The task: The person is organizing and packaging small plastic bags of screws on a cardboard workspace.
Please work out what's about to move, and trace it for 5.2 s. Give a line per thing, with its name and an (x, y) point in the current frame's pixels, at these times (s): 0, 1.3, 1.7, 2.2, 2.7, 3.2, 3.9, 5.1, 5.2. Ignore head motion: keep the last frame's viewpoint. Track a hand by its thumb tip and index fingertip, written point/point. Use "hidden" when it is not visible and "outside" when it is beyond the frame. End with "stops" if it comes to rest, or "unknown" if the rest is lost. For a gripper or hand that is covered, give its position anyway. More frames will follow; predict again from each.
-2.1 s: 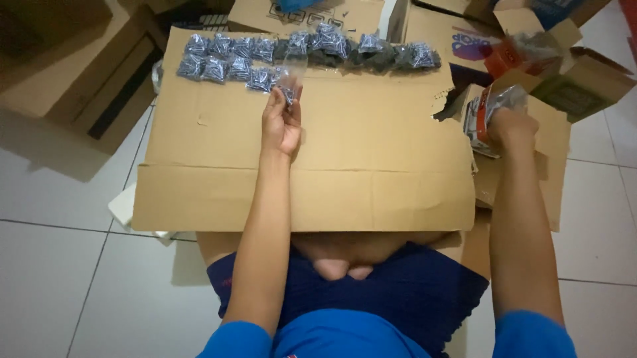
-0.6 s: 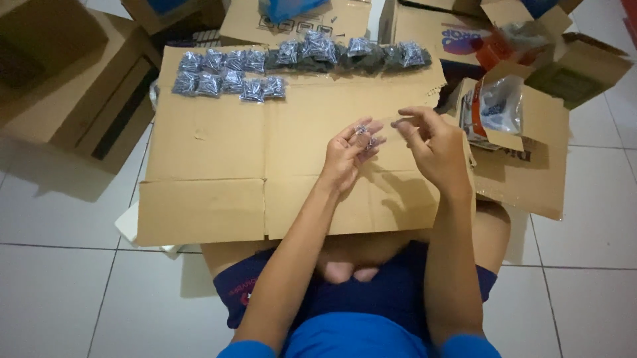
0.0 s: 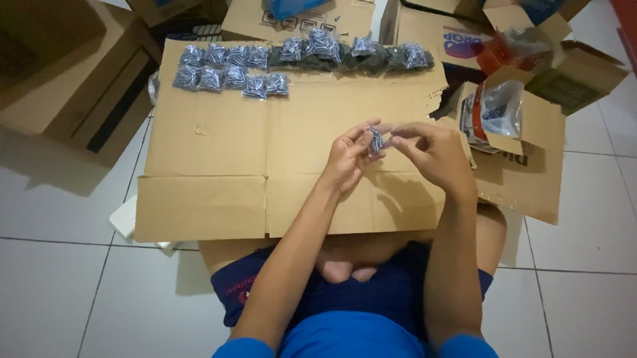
small clear plastic bag of screws: (377, 139) (298, 97) (299, 96) (299, 98) (300, 99) (302, 97) (305, 98) (391, 151) (390, 151)
left hand: (372, 132)/(378, 119) (289, 102)/(292, 90) (292, 102)/(294, 91) (292, 100)/(294, 93) (294, 101)/(296, 93) (294, 101)/(296, 93) (295, 101)/(298, 93) (384, 149)/(383, 133) (384, 149)/(383, 133)
right hand: (390, 139)/(389, 132) (485, 140)/(482, 131) (482, 128)/(489, 134) (479, 124)/(478, 125) (483, 130)/(480, 129) (482, 131)/(488, 131) (474, 119)/(481, 123) (419, 138)/(428, 139) (423, 136)/(433, 139)

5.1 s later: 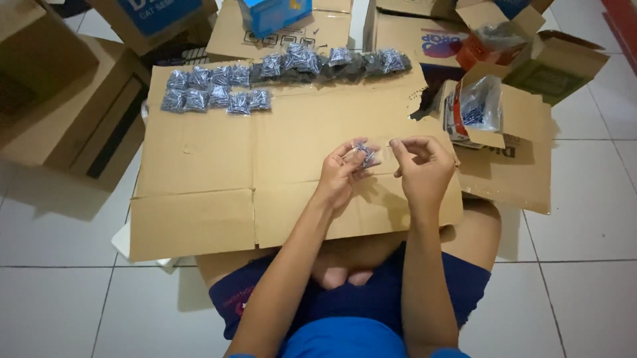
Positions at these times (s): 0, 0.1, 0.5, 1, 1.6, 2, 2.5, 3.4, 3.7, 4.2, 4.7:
small clear plastic bag of screws: (370, 155) (370, 155) (368, 155) (370, 156) (332, 69) (328, 67) (325, 65) (316, 58) (311, 49) stops
left hand: (365, 153)/(364, 138) (365, 153)/(363, 138) (364, 153)/(365, 140) (366, 154)/(369, 141) (326, 70)/(330, 59) (321, 69)/(327, 60) (317, 64)/(324, 58) (310, 60)/(315, 49) stops
right hand: (394, 141)/(403, 141) (398, 138)/(408, 140) (381, 149)/(385, 142) (388, 147)/(381, 137) (494, 106)/(491, 108) (473, 106)/(472, 116) (466, 119)/(468, 117) (399, 39)/(405, 33) (328, 20)/(330, 15) (331, 39)/(326, 28) (317, 34)/(318, 34)

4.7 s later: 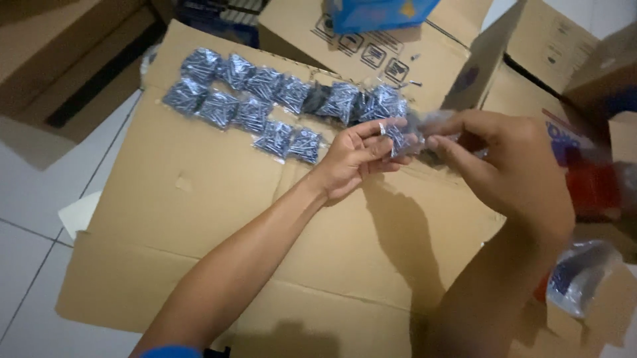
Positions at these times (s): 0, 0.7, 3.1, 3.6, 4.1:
small clear plastic bag of screws: (404, 138) (397, 143) (394, 142) (399, 156) (401, 155)
left hand: (391, 145)/(404, 120) (388, 145)/(400, 125) (386, 136)/(396, 121) (393, 153)/(407, 137) (393, 164)/(406, 133)
right hand: (432, 142)/(432, 138) (429, 160)/(425, 155) (626, 260)/(629, 256) (570, 273)/(555, 280) (583, 280)/(587, 279)

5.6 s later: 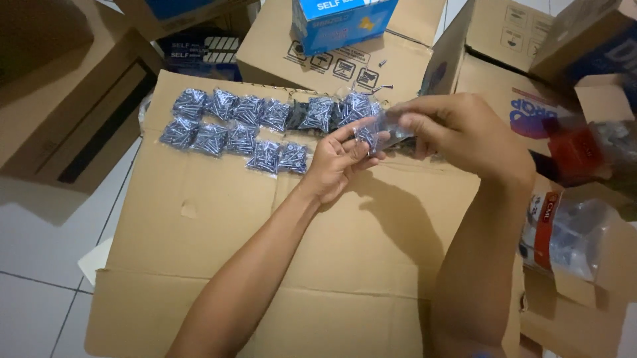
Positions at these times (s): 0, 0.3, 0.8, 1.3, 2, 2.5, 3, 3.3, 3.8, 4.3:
small clear plastic bag of screws: (373, 135) (373, 131) (370, 130) (290, 75) (244, 67) (252, 70) (316, 94) (373, 136) (378, 141) (381, 140)
left hand: (368, 145)/(373, 119) (365, 145)/(373, 117) (358, 137)/(366, 117) (284, 93)/(289, 72) (238, 82)/(246, 60) (244, 85)/(253, 66) (308, 108)/(314, 84) (362, 148)/(370, 122) (371, 151)/(379, 131) (372, 150)/(379, 130)
right hand: (399, 128)/(387, 117) (388, 123)/(382, 119) (405, 136)/(396, 121) (609, 217)/(597, 205) (555, 244)/(547, 251) (553, 249)/(548, 251) (596, 220)/(588, 217) (505, 143)/(497, 128) (441, 121)/(429, 123) (425, 130)/(415, 122)

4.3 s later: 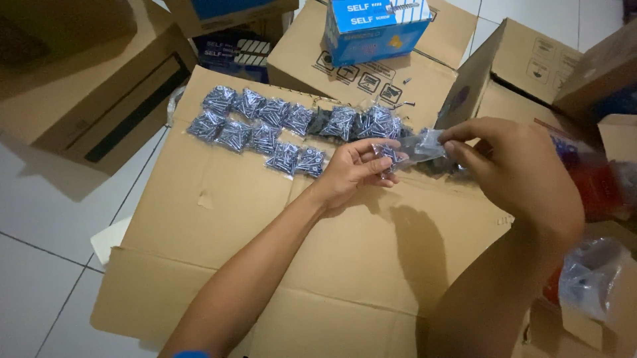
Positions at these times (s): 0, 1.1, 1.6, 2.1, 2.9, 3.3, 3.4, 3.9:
small clear plastic bag of screws: (401, 153) (395, 152) (397, 151) (403, 154) (398, 139) (389, 143) (385, 143) (383, 150)
left hand: (391, 162)/(400, 144) (376, 144)/(397, 141) (374, 139)/(393, 131) (374, 141)/(395, 128) (379, 144)/(400, 138) (382, 152)/(396, 142) (380, 150)/(393, 142) (377, 146)/(393, 140)
right hand: (447, 148)/(438, 139) (425, 138)/(420, 132) (423, 148)/(422, 148) (424, 149)/(421, 145) (418, 137)/(417, 131) (405, 147)/(404, 138) (408, 147)/(410, 140) (403, 156)/(407, 147)

